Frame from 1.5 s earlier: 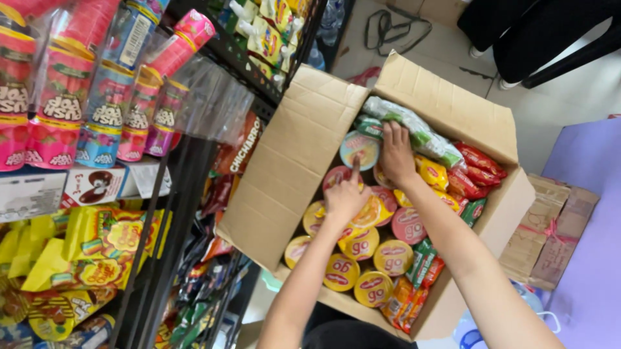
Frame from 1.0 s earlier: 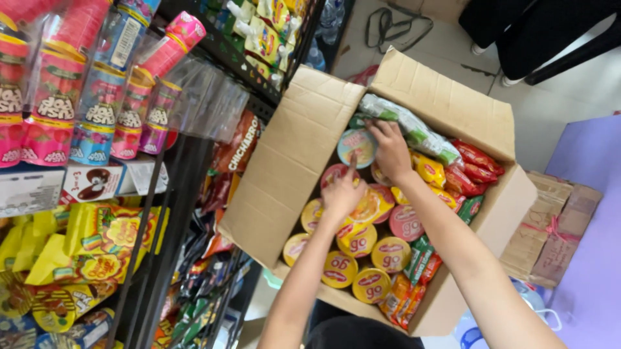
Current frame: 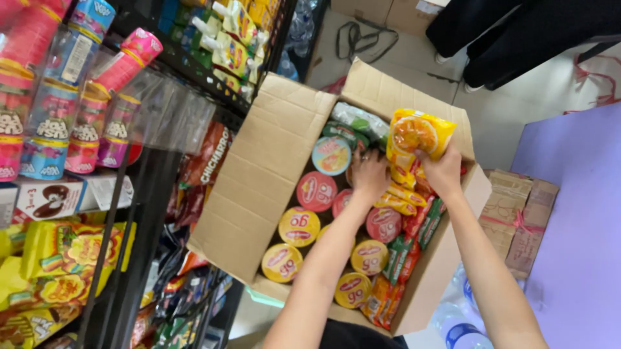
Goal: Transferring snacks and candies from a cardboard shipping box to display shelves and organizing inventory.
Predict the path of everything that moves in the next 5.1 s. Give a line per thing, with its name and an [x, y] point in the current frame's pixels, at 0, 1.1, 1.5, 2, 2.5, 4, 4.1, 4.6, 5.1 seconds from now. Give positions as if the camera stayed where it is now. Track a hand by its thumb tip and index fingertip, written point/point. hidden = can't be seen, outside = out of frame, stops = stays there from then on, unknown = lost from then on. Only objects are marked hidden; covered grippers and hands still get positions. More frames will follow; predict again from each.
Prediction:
yellow instant noodle packet: [418, 141] [410, 149] [434, 140] [485, 139] [479, 158] [387, 149] [383, 150] [375, 135] [367, 135]
long silver and green pack: [364, 122] [364, 122] [364, 122] [381, 132] [381, 127] [368, 115] [365, 115] [366, 124] [366, 124]
left hand: [387, 168]/[385, 159] [385, 174]/[375, 164] [382, 174]/[389, 162] [399, 160]/[404, 155] [420, 139]/[418, 137] [399, 127]/[402, 122] [403, 127]/[407, 123] [388, 172]/[382, 153] [387, 171]/[378, 149]
right hand: [417, 149]/[428, 136] [411, 156]/[414, 142] [430, 149]/[440, 138] [471, 146]/[488, 136] [470, 165]/[489, 159] [398, 149]/[396, 142] [393, 145]/[391, 138] [389, 142]/[384, 137] [382, 139]/[381, 140]

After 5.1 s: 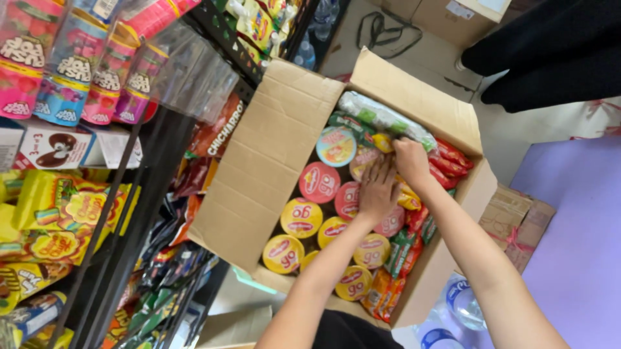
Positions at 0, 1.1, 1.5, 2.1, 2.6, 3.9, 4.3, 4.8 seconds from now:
large cardboard box of noodles and snacks: [369, 206] [369, 206] [369, 206] [369, 206] [369, 206] [343, 206] [317, 242] [272, 307]
yellow instant noodle packet: [384, 143] [395, 179] stops
left hand: [400, 183]/[393, 159] [365, 230]/[365, 204] [343, 244]/[342, 219] [340, 253]/[336, 227] [344, 258]/[332, 233] [310, 314]/[268, 306] [278, 343]/[237, 333] outside
right hand: [399, 148]/[397, 149] [367, 234]/[385, 212] [338, 271]/[347, 247] [351, 275]/[373, 245] [386, 286]/[411, 252] [402, 252]/[436, 231] [381, 280]/[400, 257] outside

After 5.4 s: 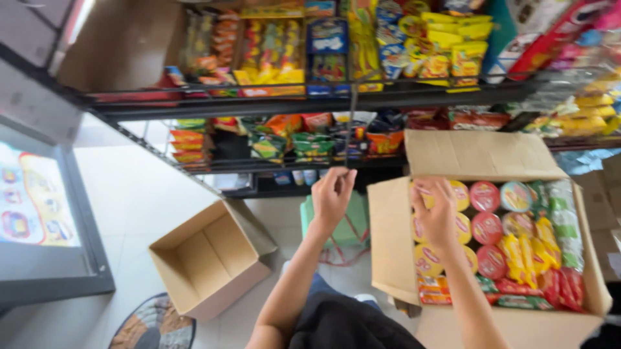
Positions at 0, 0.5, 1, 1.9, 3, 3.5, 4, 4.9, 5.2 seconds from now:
orange and yellow Sidewinder candy box: [272, 50] [272, 50] [272, 50] [305, 6] [293, 9] [296, 7] [358, 72] [368, 158] [346, 154]
left hand: [353, 172]/[347, 177] [234, 103]/[231, 104] [249, 79]/[245, 83] [272, 29]/[268, 15] [267, 8]/outside outside [315, 38]/[311, 25] [338, 133]/[335, 128] [311, 135]/[312, 126]
right hand: [414, 189]/[416, 185] [300, 114]/[301, 96] [291, 75]/[290, 64] [308, 25]/[308, 19] outside outside [380, 68]/[389, 57] [393, 149]/[395, 134] [374, 152]/[374, 138]

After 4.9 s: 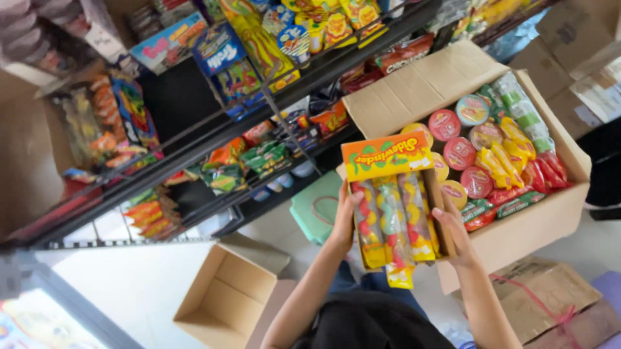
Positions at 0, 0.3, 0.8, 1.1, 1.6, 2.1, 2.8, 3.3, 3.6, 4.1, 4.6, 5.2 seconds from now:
orange and yellow Sidewinder candy box: [396, 202] [367, 209] [338, 254] [350, 267] [317, 275] [334, 283] [337, 281] [328, 281] [317, 278] [314, 277] [319, 278] [329, 279]
yellow-ended gummy candy packs: [393, 228] [393, 228] [393, 228] [359, 290] [405, 221] [367, 208] [358, 211] [388, 230] [380, 253] [381, 249] [384, 256] [403, 273]
left hand: [359, 194]/[351, 176] [329, 210]/[325, 188] [312, 268]/[299, 245] [321, 284]/[305, 261] [287, 293]/[299, 274] [301, 300]/[305, 284] [308, 298]/[304, 278] [300, 299]/[308, 288] [288, 301]/[300, 284] [287, 302]/[298, 283] [292, 300]/[292, 282] [302, 300]/[282, 281]
right hand: [435, 209]/[430, 180] [409, 214]/[403, 186] [362, 254]/[361, 229] [347, 292]/[346, 252] [401, 219]/[396, 208] [364, 201]/[362, 195] [356, 221]/[359, 212] [391, 221]/[380, 214] [387, 242]/[378, 239] [384, 239]/[382, 234] [389, 246]/[381, 243] [343, 280]/[336, 257]

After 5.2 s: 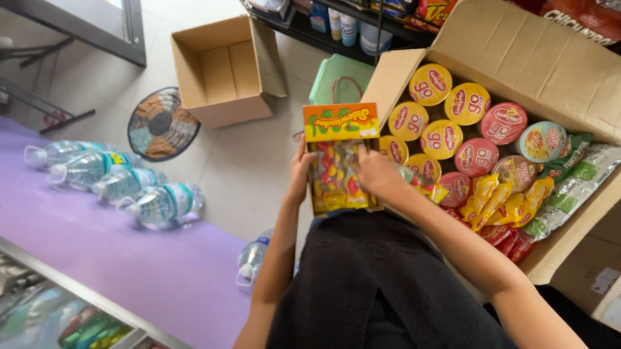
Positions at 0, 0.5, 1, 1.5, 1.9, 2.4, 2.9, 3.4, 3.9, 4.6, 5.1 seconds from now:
orange and yellow Sidewinder candy box: [343, 160] [337, 149] [335, 140] [341, 141] [340, 139] [336, 141] [335, 143] [332, 144] [331, 145] [341, 146] [344, 147]
yellow-ended gummy candy pack: [357, 174] [363, 167] [370, 161] hidden hidden hidden hidden hidden hidden hidden hidden
yellow-ended gummy candy packs: hidden hidden hidden [348, 158] [376, 160] [400, 142] [401, 139] [405, 157] [415, 154] [421, 168] [421, 168]
left hand: [313, 154]/[306, 133] [305, 147]/[306, 128] [306, 135]/[309, 119] [312, 139]/[301, 120] [309, 136]/[306, 118] [305, 140]/[306, 121] [304, 142]/[306, 126] [303, 143]/[306, 128] [302, 144]/[305, 129] [310, 144]/[310, 126] [313, 146]/[306, 127]
right hand: [355, 167]/[363, 146] [357, 165]/[348, 156] [365, 158]/[370, 141] [348, 161]/[351, 126] [375, 170]/[365, 128] [410, 173]/[400, 154] [396, 154]/[413, 143] [410, 159]/[415, 149] [415, 159]/[414, 152] [360, 145]/[358, 137] [360, 155]/[369, 121]

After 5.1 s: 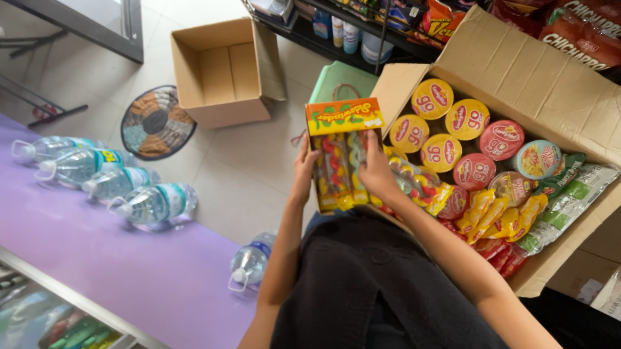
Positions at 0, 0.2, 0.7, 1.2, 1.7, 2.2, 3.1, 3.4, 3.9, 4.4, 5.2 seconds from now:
orange and yellow Sidewinder candy box: [346, 155] [348, 157] [346, 155] [341, 156] [331, 154] [334, 153] [341, 156] [346, 154] [345, 153] [337, 151] [335, 155]
yellow-ended gummy candy packs: [357, 167] [356, 171] [358, 179] [370, 180] [411, 178] [419, 173] [404, 184] [404, 184] [404, 184] hidden hidden
yellow-ended gummy candy packs: hidden hidden hidden hidden hidden hidden [331, 172] [335, 171] [348, 168] [423, 141] [408, 185]
left hand: [316, 153]/[310, 134] [318, 153]/[311, 133] [316, 153]/[309, 134] [311, 153]/[310, 134] [302, 151]/[308, 146] [304, 151]/[310, 147] [311, 154]/[313, 138] [317, 153]/[307, 136] [316, 151]/[307, 132] [309, 150]/[310, 135] [308, 153]/[311, 139]
right hand: [362, 165]/[373, 132] [354, 171]/[345, 139] [344, 177]/[352, 157] [361, 183]/[368, 151] [425, 187]/[426, 176] [411, 176]/[411, 169] [393, 151]/[396, 136] [338, 167]/[346, 145] [345, 160]/[347, 156] [422, 155]/[419, 148] [417, 183]/[414, 170]

